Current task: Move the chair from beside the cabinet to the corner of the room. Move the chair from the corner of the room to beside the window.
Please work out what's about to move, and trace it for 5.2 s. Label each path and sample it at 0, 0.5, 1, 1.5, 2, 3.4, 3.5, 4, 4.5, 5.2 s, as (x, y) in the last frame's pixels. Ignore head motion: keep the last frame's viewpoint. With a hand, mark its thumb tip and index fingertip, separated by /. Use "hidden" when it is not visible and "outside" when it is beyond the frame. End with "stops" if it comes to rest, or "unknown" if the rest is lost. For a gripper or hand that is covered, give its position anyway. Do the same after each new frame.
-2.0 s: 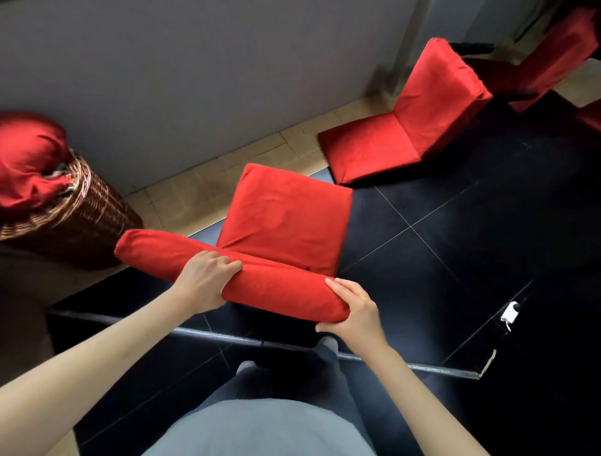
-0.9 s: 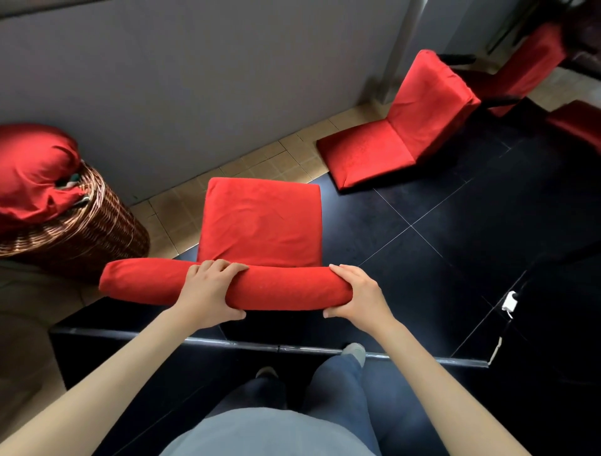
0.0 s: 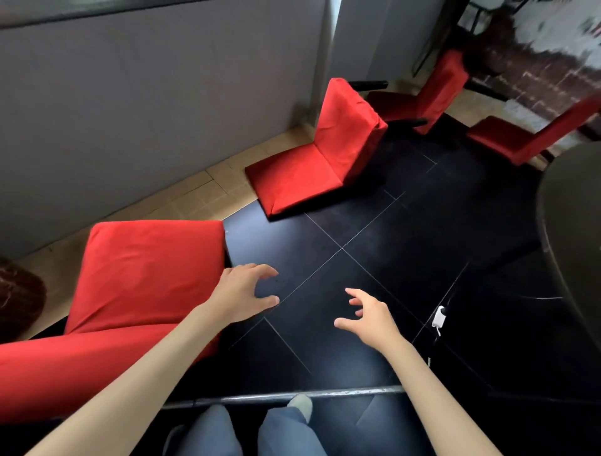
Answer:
left hand: (278, 293)/(277, 269) (307, 250)/(303, 236) (306, 161)/(302, 153) (315, 128)/(309, 126) (311, 153)/(301, 155) (294, 192)/(282, 207) (294, 192)/(282, 206) (294, 193)/(284, 212) stops
right hand: (334, 322)/(345, 288) (365, 266)/(371, 246) (350, 158)/(355, 146) (355, 129)/(358, 125) (339, 146)/(344, 146) (318, 182)/(337, 184) stops

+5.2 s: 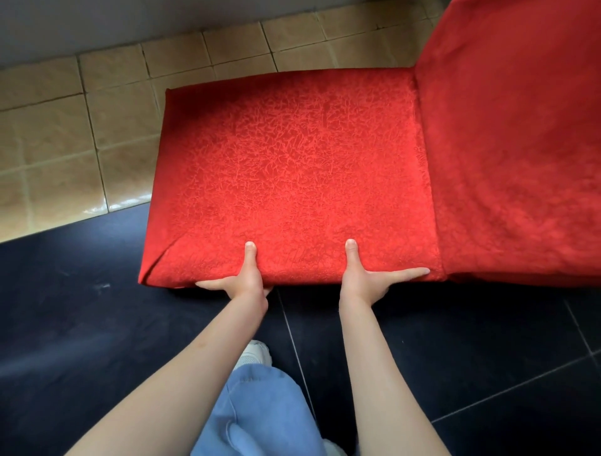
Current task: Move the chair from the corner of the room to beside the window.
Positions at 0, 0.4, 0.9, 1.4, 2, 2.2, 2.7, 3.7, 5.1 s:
red covered chair: (418, 169) (414, 177) (411, 192) (405, 269) outside outside outside outside outside
left hand: (251, 241)/(201, 283) (226, 256)/(162, 305) (195, 290)/(103, 349) (144, 407)/outside outside outside outside outside unknown
right hand: (347, 239)/(424, 271) (337, 249)/(431, 286) (328, 275)/(448, 316) (307, 384)/(466, 434) outside outside outside outside outside

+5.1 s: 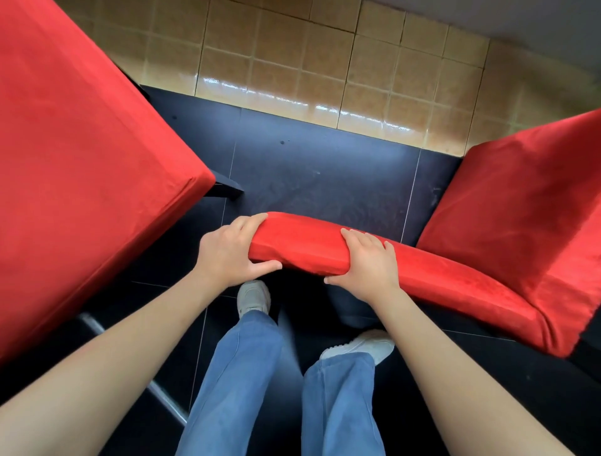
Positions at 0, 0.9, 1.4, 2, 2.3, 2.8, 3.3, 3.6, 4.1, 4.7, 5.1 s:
red covered chair: (465, 259) (458, 262) (462, 262) (465, 272) (466, 278) (515, 291) outside outside outside hidden outside
left hand: (281, 270)/(262, 218) (266, 267)/(264, 224) (275, 274)/(274, 226) (272, 276)/(266, 228) (275, 270)/(262, 233) (289, 262)/(277, 223) (343, 275)/(375, 193) (373, 299)/(408, 245) outside unknown
right hand: (322, 276)/(344, 226) (322, 274)/(345, 244) (323, 278)/(351, 251) (330, 278)/(355, 238) (335, 281)/(367, 259) (359, 274)/(395, 248) (435, 301)/(475, 268) (485, 331)/(522, 298) outside outside outside

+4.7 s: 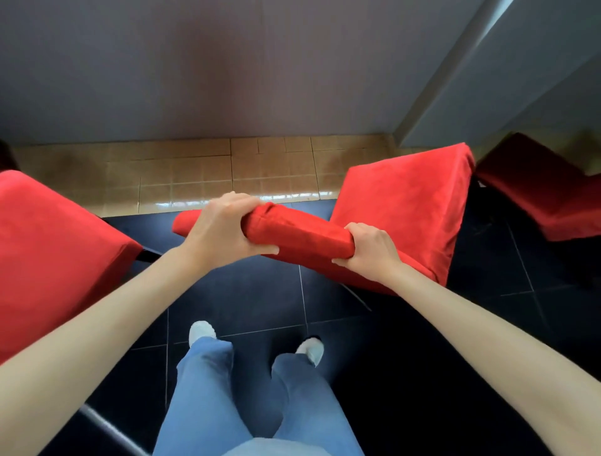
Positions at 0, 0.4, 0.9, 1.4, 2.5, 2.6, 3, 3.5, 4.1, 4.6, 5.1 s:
red covered chair: (376, 240) (380, 239) (371, 229) (392, 235) (433, 250) (434, 252) (432, 255) (387, 248) (342, 209) (327, 218) (298, 223)
left hand: (276, 254)/(268, 210) (256, 260)/(260, 237) (320, 213)/(321, 174) (367, 234)/(364, 179) (428, 263)/(445, 223) (438, 263)/(451, 225) (448, 254)/(476, 220) (352, 241)/(379, 208) (246, 174)/(258, 141) (237, 177)/(264, 158) (183, 208)/(211, 188)
right hand: (332, 258)/(346, 235) (345, 269)/(359, 249) (394, 247)/(416, 234) (442, 274)/(460, 249) (595, 363)/outside outside (576, 390)/outside (483, 376)/(587, 325) (356, 251)/(411, 204) (283, 311)/(344, 285) (237, 346)/(295, 315)

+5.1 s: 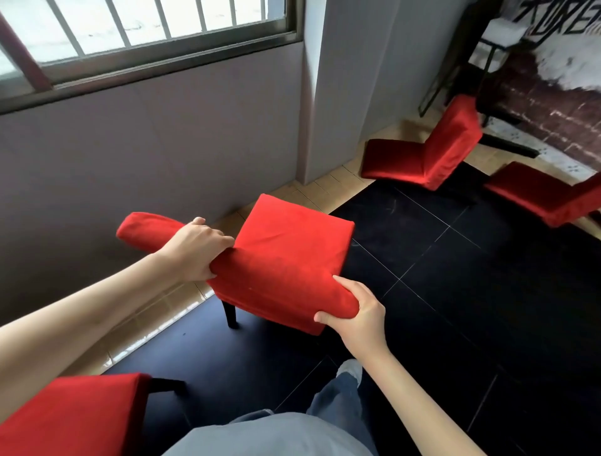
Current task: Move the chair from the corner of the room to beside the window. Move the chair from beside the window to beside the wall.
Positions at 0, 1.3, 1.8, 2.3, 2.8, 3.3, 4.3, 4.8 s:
red covered chair: (277, 265) (268, 274) (268, 274) (268, 274) (268, 274) hidden hidden hidden
left hand: (219, 269)/(229, 247) (314, 274)/(315, 238) (461, 225)/(457, 207) (463, 174)/(456, 165) (437, 117)/(434, 111) (437, 103)/(434, 100) (388, 144)/(383, 142) (378, 173)/(369, 165)
right hand: (310, 317)/(329, 277) (386, 273)/(391, 256) (506, 236)/(512, 222) (501, 187)/(502, 181) (475, 117)/(477, 117) (469, 98)/(470, 100) (417, 143)/(421, 144) (404, 171)/(412, 169)

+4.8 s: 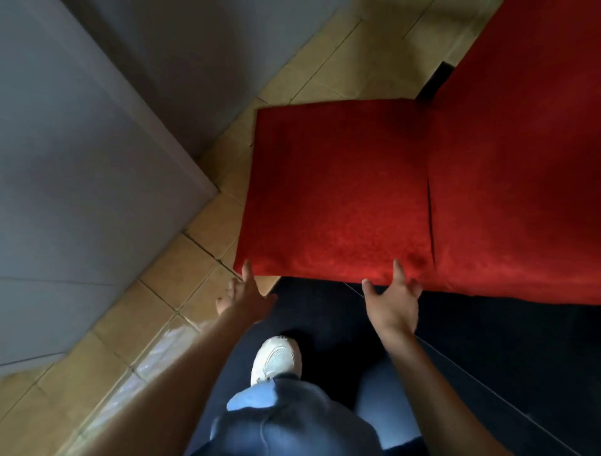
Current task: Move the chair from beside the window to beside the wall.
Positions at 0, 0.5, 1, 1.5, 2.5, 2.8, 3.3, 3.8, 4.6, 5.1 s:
red covered chair: (432, 193) (432, 193) (427, 195) (430, 195) (428, 196) (432, 199) (443, 195) (458, 231) hidden hidden
left hand: (275, 294)/(244, 256) (302, 274)/(255, 264) (307, 248)/(256, 268) (313, 242)/(262, 270) (311, 243)/(262, 269) (312, 244)/(262, 272) (311, 243)/(255, 274) (301, 280)/(237, 317) unknown
right hand: (364, 278)/(397, 257) (357, 273)/(404, 264) (375, 250)/(431, 285) (375, 250)/(431, 288) (375, 250)/(432, 283) (379, 250)/(437, 284) (389, 245)/(457, 286) (393, 285)/(481, 336) unknown

